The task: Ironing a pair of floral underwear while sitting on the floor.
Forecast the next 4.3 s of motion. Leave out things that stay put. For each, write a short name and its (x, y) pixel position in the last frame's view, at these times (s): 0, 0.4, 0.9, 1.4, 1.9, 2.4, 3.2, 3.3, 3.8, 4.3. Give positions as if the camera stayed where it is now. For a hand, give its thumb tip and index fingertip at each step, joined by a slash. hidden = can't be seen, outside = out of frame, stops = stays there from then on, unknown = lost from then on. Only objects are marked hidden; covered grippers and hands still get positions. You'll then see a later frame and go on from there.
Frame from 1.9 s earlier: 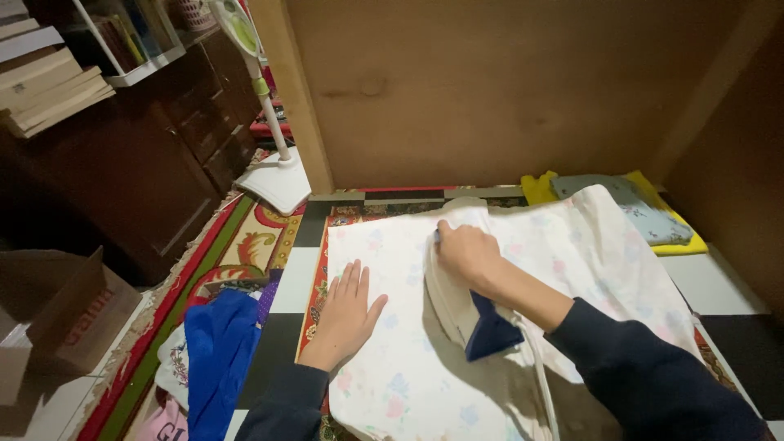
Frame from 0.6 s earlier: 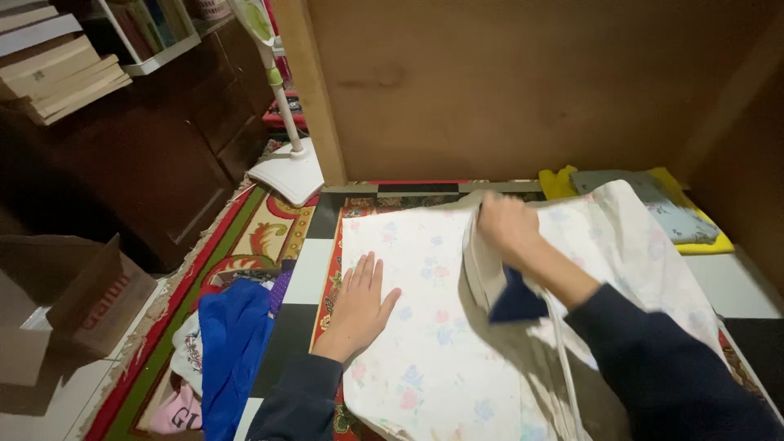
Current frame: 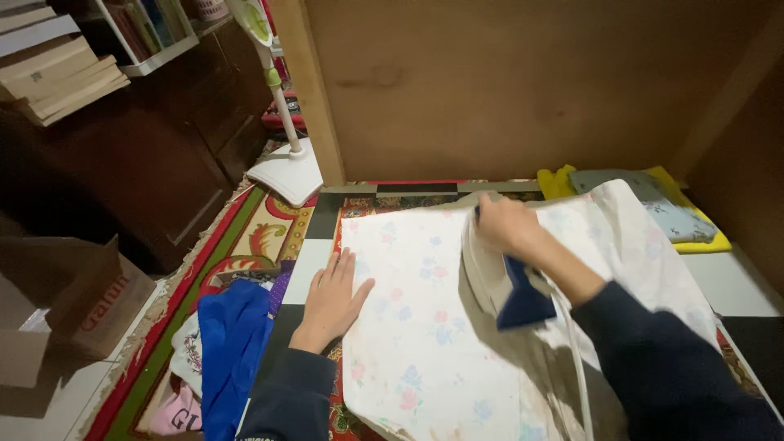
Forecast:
white and blue clothes iron: (500, 272) (488, 228) (445, 253) (422, 292) (387, 280) (432, 410) (527, 402) (534, 375) (474, 260) (523, 372)
left hand: (371, 285)/(350, 255) (365, 282)/(348, 254) (356, 281)/(347, 254) (341, 272)/(332, 250) (302, 256)/(309, 251) (358, 271)/(352, 249) (383, 290)/(371, 260) (393, 293)/(383, 262) (403, 300)/(395, 267) (379, 284)/(372, 256)
right hand: (481, 218)/(489, 203) (469, 185)/(481, 171) (425, 209)/(437, 192) (386, 242)/(397, 228) (345, 251)/(350, 230) (385, 417)/(352, 389) (509, 384)/(479, 344) (500, 338)/(480, 302) (439, 225)/(441, 208) (482, 323)/(475, 298)

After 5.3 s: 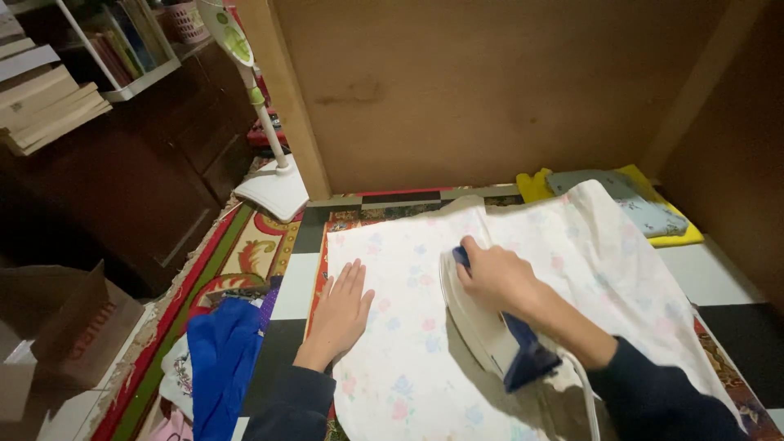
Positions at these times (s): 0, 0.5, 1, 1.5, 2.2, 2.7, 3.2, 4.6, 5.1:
white and blue clothes iron: (494, 321) (445, 251) (441, 340) (401, 263) (391, 303) (372, 280) (375, 284) (445, 440) outside
left hand: (368, 293)/(360, 266) (367, 294)/(357, 265) (352, 290)/(337, 262) (350, 286)/(329, 262) (326, 284)/(315, 265) (314, 284)/(306, 266) (315, 284)/(309, 265) (370, 297)/(356, 267) (370, 297)/(355, 267)
right hand: (459, 261)/(469, 246) (421, 210)/(435, 194) (396, 293)/(406, 273) (373, 221)/(388, 204) (351, 260)/(364, 244) (330, 241)/(341, 218) (331, 247)/(344, 228) outside/(367, 434) outside/(355, 439)

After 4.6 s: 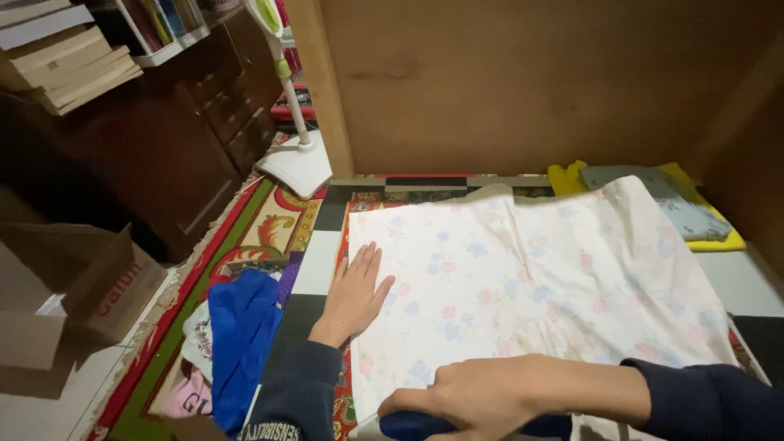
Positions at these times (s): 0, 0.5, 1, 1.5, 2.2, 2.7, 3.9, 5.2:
white and blue clothes iron: (459, 428) (457, 428) (454, 426) (455, 425) (461, 406) (509, 321) (447, 265) (388, 285)
left hand: (388, 281)/(376, 251) (388, 282)/(375, 251) (388, 282)/(375, 251) (388, 282)/(375, 251) (388, 281)/(375, 251) (388, 283)/(375, 252) (371, 276)/(351, 247) (318, 252)/(328, 241)
right hand: outside/(382, 414) outside/(370, 417) outside/(371, 415) outside/(371, 414) (442, 402)/(426, 361) (476, 268)/(487, 254) (422, 218)/(436, 206) (350, 239)/(366, 221)

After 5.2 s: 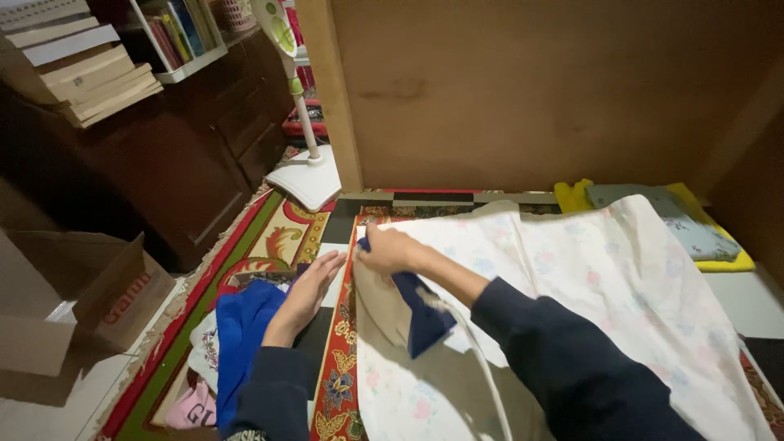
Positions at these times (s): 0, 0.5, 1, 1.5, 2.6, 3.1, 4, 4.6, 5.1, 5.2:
white and blue clothes iron: (397, 298) (393, 286) (437, 422) outside (464, 290) (427, 262) (408, 254) (489, 279) (517, 240) (520, 242)
left hand: (328, 264)/(338, 252) (322, 259)/(337, 254) (382, 287)/(369, 258) (385, 291)/(371, 261) (390, 292)/(371, 260) (381, 288)/(364, 260) (373, 289)/(364, 259) stops
right hand: (360, 251)/(376, 233) (358, 243)/(374, 227) (393, 437)/(364, 402) outside/(465, 419) (435, 242)/(441, 225) (406, 219)/(414, 202) (397, 202)/(403, 197) (474, 221)/(478, 214) (513, 190)/(518, 185) (512, 195)/(520, 191)

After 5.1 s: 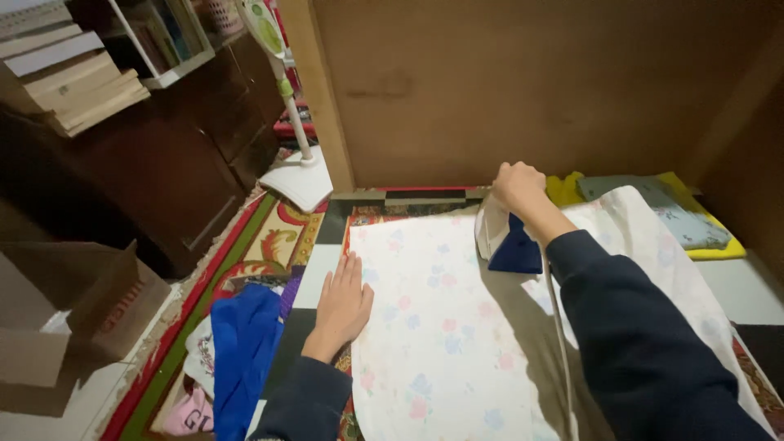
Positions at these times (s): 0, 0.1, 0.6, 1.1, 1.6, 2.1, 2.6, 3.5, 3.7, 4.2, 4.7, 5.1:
white and blue clothes iron: (506, 230) (509, 232) (498, 233) (487, 278) (457, 256) (433, 252) (401, 266) (426, 340) (429, 380) (490, 432) (547, 412) (516, 324)
left hand: (365, 285)/(354, 257) (365, 285)/(354, 256) (364, 285)/(353, 256) (364, 284)/(352, 256) (363, 285)/(352, 256) (362, 284)/(351, 256) (358, 283)/(346, 257) (360, 278)/(352, 252) (386, 291)/(376, 260) (391, 292)/(379, 261) (394, 296)/(382, 263) (429, 316)/(420, 279)
right hand: (500, 181)/(505, 176) (499, 186)/(507, 182) (487, 183)/(490, 179) (455, 227)/(467, 217) (435, 209)/(442, 197) (410, 207)/(419, 198) (371, 226)/(379, 212) (387, 345)/(358, 324) (388, 398)/(350, 373) outside/(405, 435) (507, 400)/(478, 360) (479, 273)/(498, 259)

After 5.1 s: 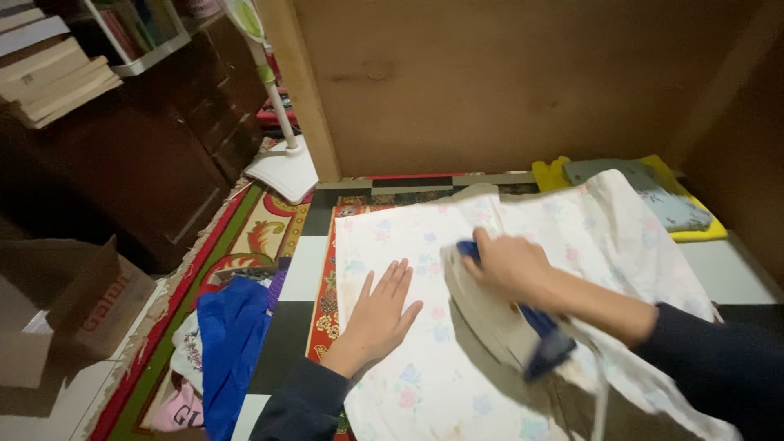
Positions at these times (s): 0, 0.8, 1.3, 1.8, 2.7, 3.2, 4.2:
white and blue clothes iron: (503, 309) (464, 271) (442, 243) (418, 283) (370, 250) (397, 334) (504, 394)
left hand: (417, 304)/(407, 268) (377, 279)/(355, 248) (373, 279)/(352, 248) (347, 273)/(327, 249) (307, 261)/(313, 246) (311, 259)/(315, 245) (370, 285)/(357, 256)
right hand: (465, 259)/(484, 245) (427, 229)/(441, 213) (416, 201)/(432, 188) (372, 243)/(389, 224) (336, 210)/(353, 196) (346, 321)/(353, 295) (473, 386)/(469, 349)

